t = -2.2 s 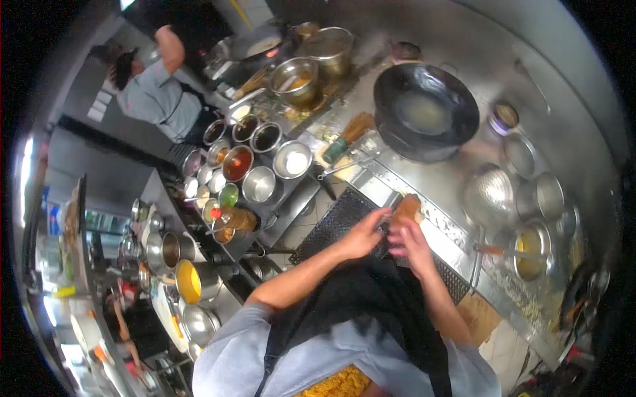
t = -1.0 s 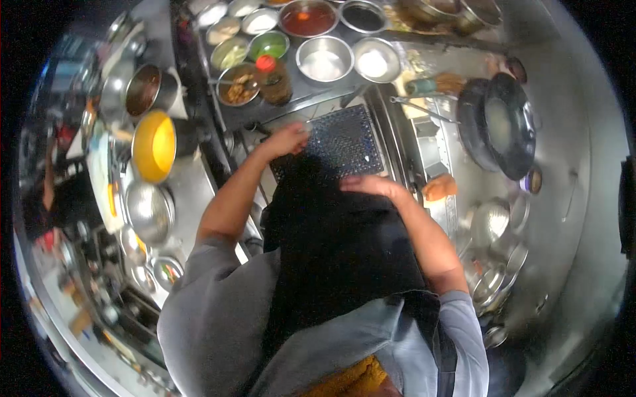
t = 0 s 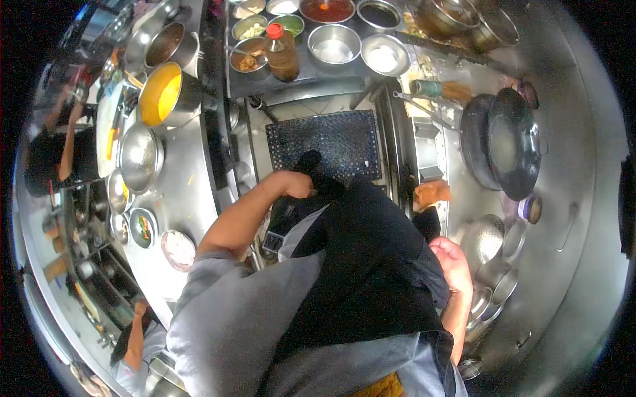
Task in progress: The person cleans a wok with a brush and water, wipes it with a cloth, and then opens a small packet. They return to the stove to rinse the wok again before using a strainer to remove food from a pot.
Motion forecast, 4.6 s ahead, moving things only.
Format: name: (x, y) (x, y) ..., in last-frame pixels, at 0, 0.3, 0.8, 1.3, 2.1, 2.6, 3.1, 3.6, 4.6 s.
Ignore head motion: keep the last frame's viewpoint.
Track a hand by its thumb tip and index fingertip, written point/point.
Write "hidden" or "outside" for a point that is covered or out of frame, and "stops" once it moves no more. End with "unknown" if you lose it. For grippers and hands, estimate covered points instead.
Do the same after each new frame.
black wok: (514, 143) (514, 143) (514, 143) (514, 143) (514, 150) (514, 153) (517, 152) (520, 153) (526, 158)
bamboo wok brush with green handle: (441, 90) (441, 90) (441, 90) (448, 92) (518, 148) (516, 145) (517, 165) (505, 152) (536, 101)
left hand: (301, 192)/(303, 192) (316, 196)/(320, 192) (339, 175)/(336, 171) (437, 99)/(442, 82) (526, 141)/(523, 140) (521, 143)/(524, 148) (520, 162)/(525, 160) (511, 144)/(514, 147) (530, 100)/(539, 95)
right hand: (430, 247)/(429, 249) (431, 246)/(430, 248) (435, 244)/(425, 235) (489, 151)/(493, 148) (491, 141)/(487, 141) (489, 143)/(486, 142) (492, 146)/(489, 145) (494, 144)/(491, 145) (503, 159)/(499, 162)

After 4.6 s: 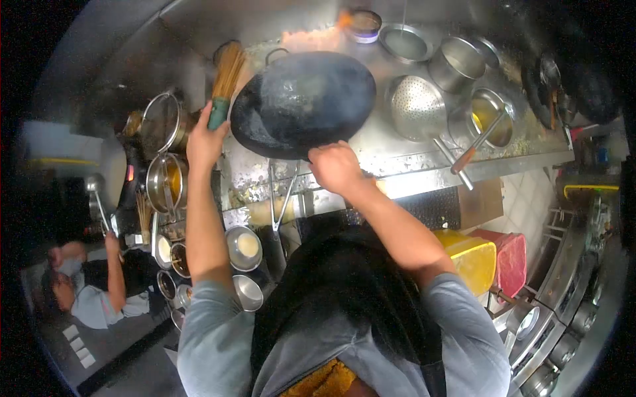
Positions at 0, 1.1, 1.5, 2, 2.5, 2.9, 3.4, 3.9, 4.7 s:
black wok: (303, 105) (306, 108) (284, 96) (295, 92) stops
bamboo wok brush with green handle: (225, 84) (252, 175) (249, 170) (254, 180) (254, 180) (254, 180) (250, 175) (222, 160) (298, 92)
steel ladle with wooden handle: (482, 137) (482, 137) (482, 137) (476, 120) (423, 61) (438, 71) (357, 136) (497, 140) (495, 147)
left hand: (226, 123)/(213, 105) (266, 200)/(249, 188) (255, 191)/(250, 181) (323, 147)/(316, 146) (317, 176)/(317, 167) (285, 187)/(287, 181) (265, 203)/(244, 191) (233, 194)/(218, 183) (289, 94)/(284, 90)
right hand: (314, 160)/(319, 161) (302, 167)/(313, 166) (318, 150)/(324, 141) (452, 136)/(451, 139) (428, 74)/(428, 77) (464, 87)/(445, 82) (405, 174)/(390, 165) (479, 167)/(489, 157) (364, 144)/(371, 111)

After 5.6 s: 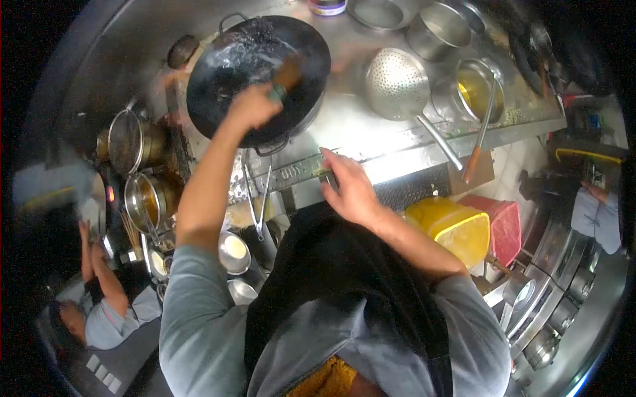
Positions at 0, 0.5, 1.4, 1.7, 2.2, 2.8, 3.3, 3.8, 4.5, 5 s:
bamboo wok brush with green handle: (284, 79) (283, 108) (288, 107) (295, 74) (290, 97) (245, 79) (266, 97) (265, 72) (220, 118) (206, 124)
left hand: (274, 102)/(267, 85) (261, 132)/(260, 104) (266, 124)/(268, 91) (282, 100)/(273, 81) (273, 116)/(268, 92) (234, 97)/(227, 87) (255, 101)/(245, 91) (258, 97)/(248, 86) (211, 131)/(214, 120) (200, 150)/(195, 129)
right hand: (328, 183)/(326, 148) (260, 161)/(260, 153) (276, 153)/(281, 151) (280, 152)/(281, 150) (279, 153)/(281, 152) (280, 152)/(281, 152) (284, 152)/(284, 150) (283, 151)/(285, 149) (275, 152)/(284, 152) (273, 154)/(280, 151)

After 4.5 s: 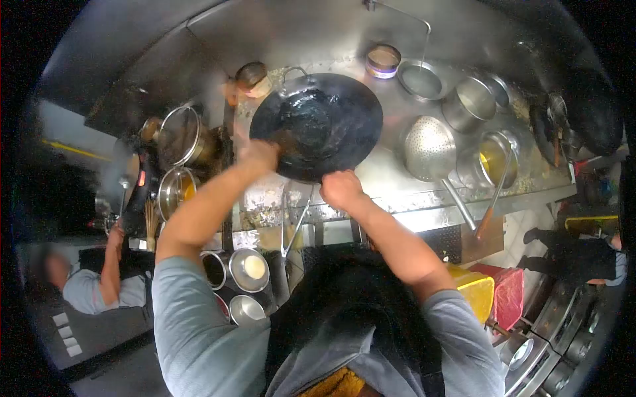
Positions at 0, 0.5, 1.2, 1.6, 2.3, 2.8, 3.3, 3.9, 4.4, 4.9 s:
black wok: (316, 126) (317, 126) (341, 145) (347, 140) (321, 123) (314, 127) (315, 126) (315, 125) (312, 123) (313, 120)
bamboo wok brush with green handle: (283, 144) (269, 142) (242, 227) (228, 195) (259, 79) (254, 84) (252, 86) (227, 87) (269, 199) (268, 204)
left hand: (276, 151)/(278, 143) (259, 165)/(258, 146) (267, 279)/(241, 266) (253, 249)/(226, 237) (267, 95)/(253, 86) (259, 108)/(246, 95) (259, 112)/(250, 101) (231, 115)/(218, 107) (281, 233)/(267, 224) (358, 326)/(354, 322)
right hand: (326, 185)/(333, 187) (323, 186)/(328, 186) (355, 214)/(366, 211) (355, 208)/(363, 208) (314, 186)/(316, 184) (315, 187)/(318, 185) (313, 185)/(317, 185) (313, 187)/(316, 184) (312, 188)/(310, 179) (340, 307)/(340, 308)

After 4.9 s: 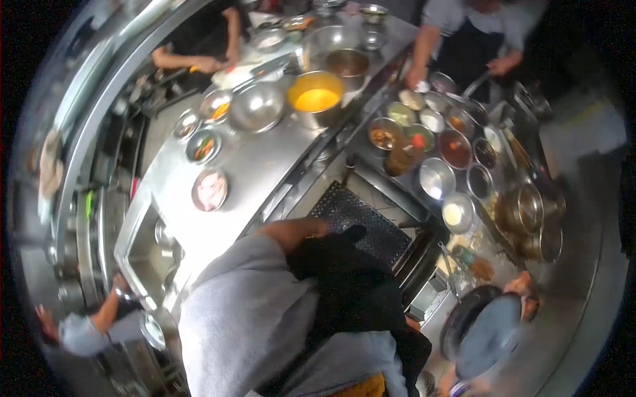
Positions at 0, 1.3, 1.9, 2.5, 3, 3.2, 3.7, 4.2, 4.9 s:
steel ladle with wooden handle: outside outside outside outside outside outside outside (517, 367) (567, 212)
left hand: (322, 233)/(326, 232) (315, 216)/(313, 214) (354, 240)/(356, 238) (307, 240)/(307, 238) (357, 240)/(355, 234) (397, 275)/(397, 273) (410, 306)/(412, 307) (502, 315)/(514, 316) (535, 206)/(540, 201)
right hand: (414, 284)/(407, 279) (335, 329)/(330, 324) (343, 347)/(339, 341) (383, 343)/(379, 340) (322, 372)/(322, 367) outside outside (515, 320)/(514, 323) (548, 230)/(547, 229)

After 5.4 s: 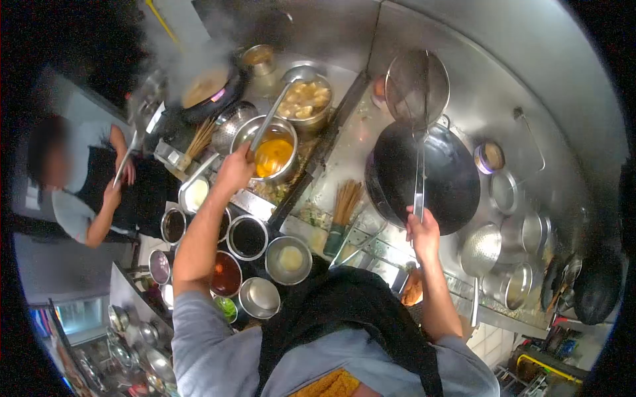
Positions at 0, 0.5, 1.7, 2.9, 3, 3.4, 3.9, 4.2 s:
steel ladle with wooden handle: (271, 114) (271, 115) (292, 122) (269, 121) (268, 119) (273, 130) (264, 106) (249, 108)
wire mesh strainer: (417, 89) (401, 109) (373, 104) (346, 73) (330, 80) (312, 91) (308, 92) (333, 79)
left hand: (250, 161)/(246, 140) (248, 149)/(249, 134) (277, 134)/(274, 138) (243, 138)/(261, 137) (243, 138)/(260, 136) (271, 163)/(270, 146) (255, 166)/(247, 140) (240, 165)/(233, 137)
right hand: (411, 213)/(408, 208) (404, 234)/(401, 229) (383, 220)/(379, 215) (354, 176)/(352, 171) (345, 173)/(342, 170) (333, 166)/(329, 158) (340, 168)/(340, 157) (355, 169)/(356, 155)

